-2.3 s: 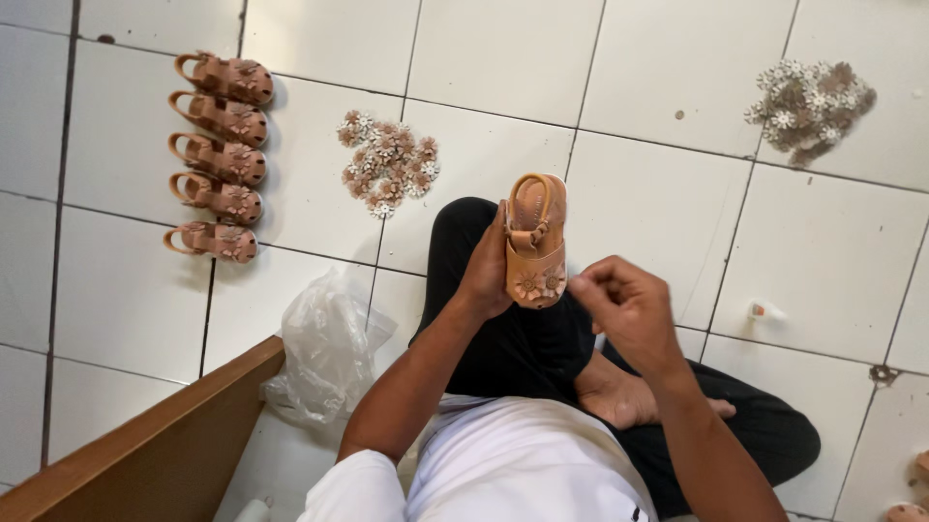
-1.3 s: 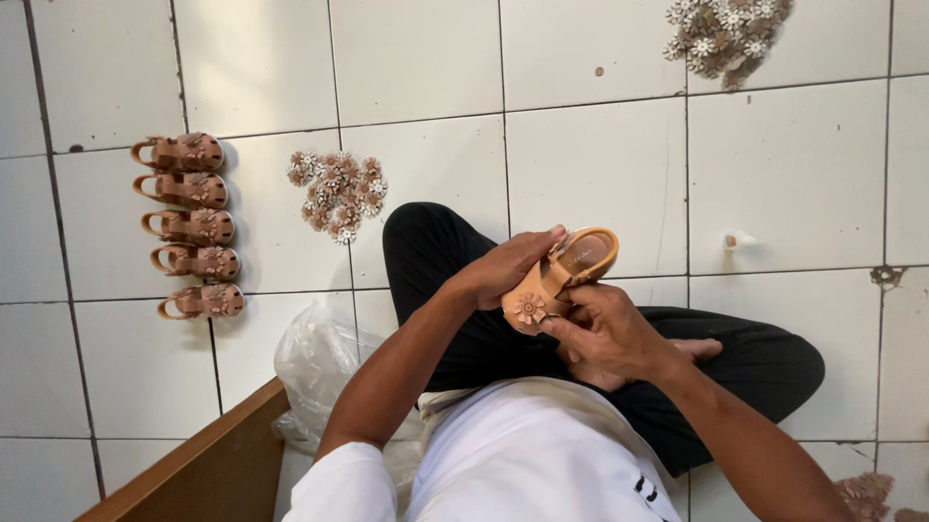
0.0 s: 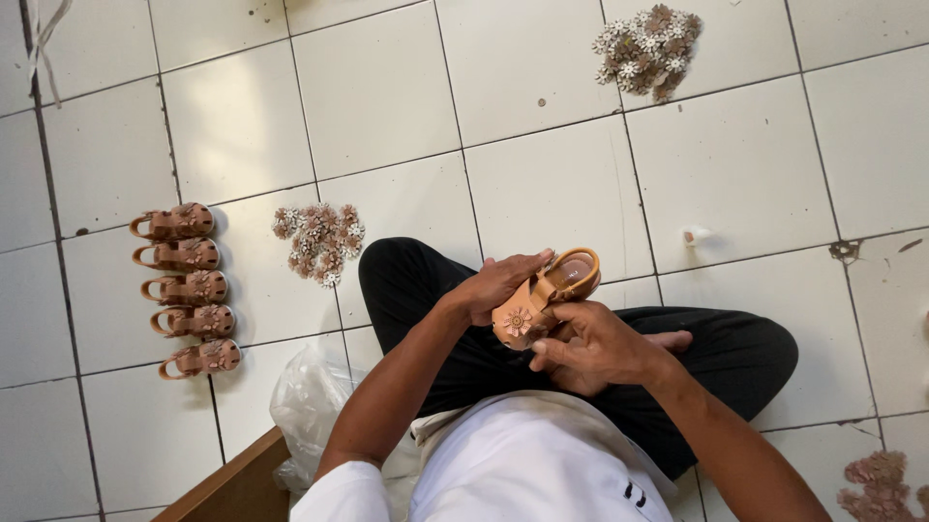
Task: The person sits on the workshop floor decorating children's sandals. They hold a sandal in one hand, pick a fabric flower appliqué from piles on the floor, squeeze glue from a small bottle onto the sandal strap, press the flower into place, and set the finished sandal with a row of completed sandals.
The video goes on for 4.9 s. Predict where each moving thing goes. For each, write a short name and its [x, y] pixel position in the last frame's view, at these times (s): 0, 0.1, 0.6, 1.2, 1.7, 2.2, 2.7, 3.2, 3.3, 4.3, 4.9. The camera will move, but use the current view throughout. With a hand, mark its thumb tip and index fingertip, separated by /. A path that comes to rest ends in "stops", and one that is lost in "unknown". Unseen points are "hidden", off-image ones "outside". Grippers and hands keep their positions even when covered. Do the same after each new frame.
tan child's sandal with flowers: [544, 297] [547, 299] [539, 283] [547, 281] [535, 270] [545, 254] [490, 258] [444, 269] [442, 269] [447, 270] [454, 268]
small white glue bottle: [691, 236] [691, 236] [691, 236] [691, 236] [691, 236] [675, 265] [656, 335] [625, 336] [622, 334] [612, 341] [609, 343]
left hand: [548, 251]/[556, 276] [547, 252]/[555, 275] [522, 243]/[556, 260] [519, 249]/[566, 261] [502, 256]/[545, 248] [529, 278]/[529, 240] [479, 289]/[477, 241] [431, 303]/[436, 253] [430, 302]/[434, 254] [434, 303]/[439, 254] [443, 301]/[443, 249]
right hand: [541, 343]/[535, 341] [537, 344]/[534, 344] [556, 335]/[557, 293] [576, 317]/[580, 309] [655, 297]/[676, 296] [674, 252]/[693, 250] [607, 334]/[622, 313] [523, 337]/[532, 322] [519, 337]/[528, 322] [520, 343]/[532, 328] [530, 340]/[542, 325]

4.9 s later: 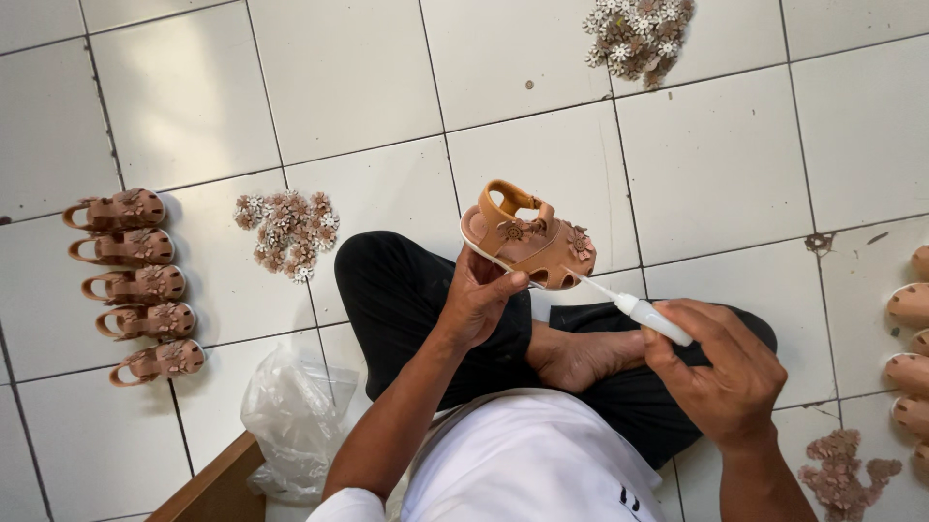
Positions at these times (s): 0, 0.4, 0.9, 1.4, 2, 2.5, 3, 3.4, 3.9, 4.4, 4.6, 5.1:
tan child's sandal with flowers: [527, 239] [531, 239] [531, 234] [535, 211] [581, 227] [713, 324] [696, 333] [602, 277] [555, 222] [537, 80] [531, 65] [515, 79]
small white glue bottle: [652, 319] [647, 312] [656, 311] [684, 216] [645, 217] stops
brown fabric flower appliqué: hidden hidden hidden hidden hidden hidden hidden hidden hidden hidden outside [614, 26]
left hand: [523, 278]/[505, 219] [528, 278]/[510, 221] [528, 272]/[509, 217] [535, 245]/[515, 199] [581, 258]/[561, 213] [708, 357]/[696, 294] [688, 366]/[683, 304] [594, 308]/[582, 250] [549, 247]/[533, 205] [535, 84]/[521, 79] [529, 68]/[515, 65] [512, 85]/[502, 78]
right hand: [648, 321]/[668, 304] [650, 317]/[671, 299] [668, 315]/[687, 295] [714, 189]/[731, 191] [737, 280]/[754, 271] [713, 376]/[729, 365] [712, 374]/[724, 366] [663, 325]/[671, 315] [613, 254]/[619, 243] outside outside [607, 26]/[613, 23]

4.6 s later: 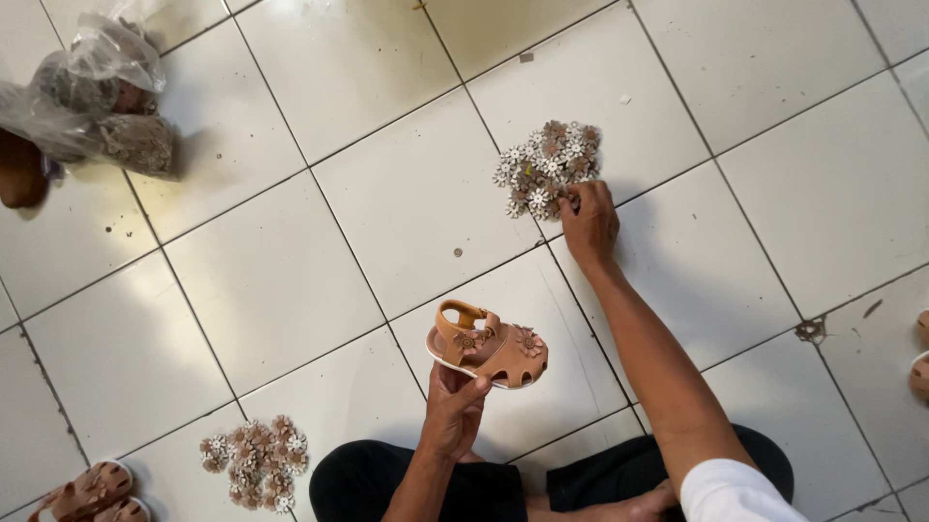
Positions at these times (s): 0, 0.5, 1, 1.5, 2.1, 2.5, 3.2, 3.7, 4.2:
tan child's sandal with flowers: [488, 348] [474, 380] [502, 511] outside outside outside outside outside outside
brown fabric flower appliqué: [570, 200] [565, 281] outside outside outside outside outside outside hidden
left hand: [486, 378]/[470, 333] [473, 417]/[460, 360] outside/[483, 473] outside outside outside outside outside outside
right hand: [554, 188]/[565, 175] [558, 284]/[563, 275] outside/[607, 502] outside outside outside outside outside outside

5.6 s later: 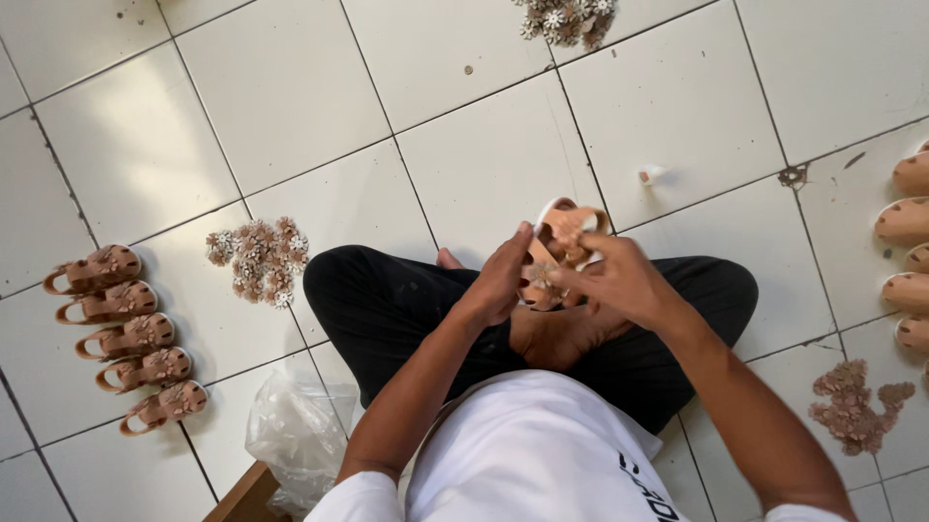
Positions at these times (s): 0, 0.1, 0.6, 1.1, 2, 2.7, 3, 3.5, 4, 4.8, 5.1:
tan child's sandal with flowers: [559, 254] [541, 241] [542, 241] [515, 230] [506, 245] [275, 274] [159, 347] [106, 369] [109, 376] hidden hidden
brown fabric flower appliqué: [543, 276] [527, 260] [534, 271] [502, 259] hidden hidden hidden hidden hidden hidden hidden
left hand: [526, 221]/[556, 237] [505, 218]/[548, 228] [497, 225]/[530, 234] [476, 221]/[532, 207] [474, 240]/[482, 213] [275, 295]/[261, 276] [149, 359]/[146, 358] [164, 352]/[122, 352] [150, 344]/[122, 332] [459, 251]/[455, 223] [484, 264]/[484, 238]
right hand: [561, 271]/[563, 254] [591, 253]/[594, 222] [550, 283]/[549, 270] [592, 294]/[581, 287] [518, 242]/[517, 229] [357, 308]/[344, 291] [334, 336]/[330, 323] [330, 322]/[331, 318] [332, 323]/[332, 317] [472, 297]/[481, 275] [496, 302]/[505, 289]

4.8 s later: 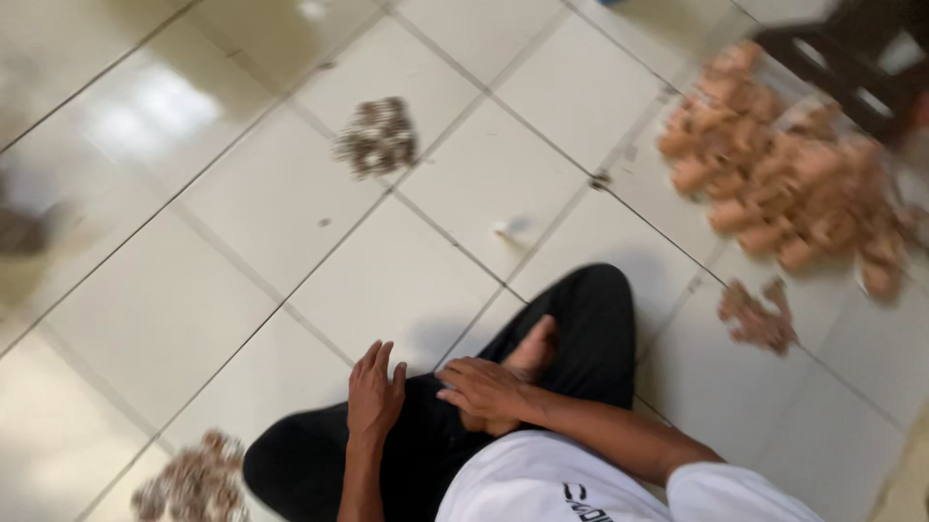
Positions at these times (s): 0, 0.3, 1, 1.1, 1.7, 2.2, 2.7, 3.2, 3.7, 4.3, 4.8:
plain tan child's sandal: [881, 265] [881, 265] [881, 265] [881, 265] [881, 265] [881, 265] [881, 265] [881, 265] [881, 265] [873, 295] [650, 296]
left hand: [403, 363]/[387, 341] [432, 362]/[421, 340] [428, 354]/[418, 339] [429, 354]/[416, 335] [414, 352]/[403, 345] [416, 353]/[410, 341] [453, 346]/[446, 328] [636, 355]/[657, 330] [641, 327]/[681, 311] [652, 331]/[688, 311] [642, 248]/[669, 270]
right hand: [434, 397]/[432, 373] [458, 390]/[460, 374] [449, 357]/[453, 350] [449, 350]/[460, 338] [434, 354]/[447, 346] [432, 347]/[435, 342] [497, 353]/[490, 349] [720, 373]/[690, 375] [846, 270]/[889, 261] [872, 279]/[888, 287] [704, 304]/[711, 275]

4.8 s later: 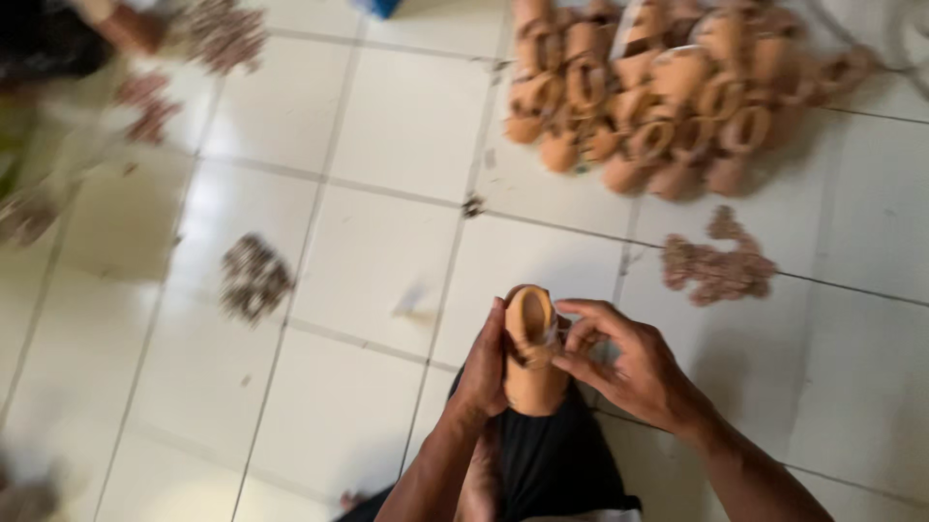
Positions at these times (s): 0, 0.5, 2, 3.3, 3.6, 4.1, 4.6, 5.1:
plain tan child's sandal: [533, 349] [379, 469] [351, 442] [346, 470] [365, 460] [361, 474] [384, 432] [408, 407]
left hand: [495, 305]/[546, 303] [333, 429]/[384, 391] [332, 444]/[361, 454] [340, 488]/[357, 483] [368, 481]/[375, 486] [373, 519]/[332, 493] [391, 454]/[378, 438] [426, 439]/[402, 423]
right hand: [566, 361]/[565, 316] [383, 481]/[367, 443] [379, 474]/[373, 471] [371, 466]/[384, 443] [384, 442]/[383, 422] [391, 433]/[383, 406] [419, 400]/[406, 379] [417, 417]/[399, 390]

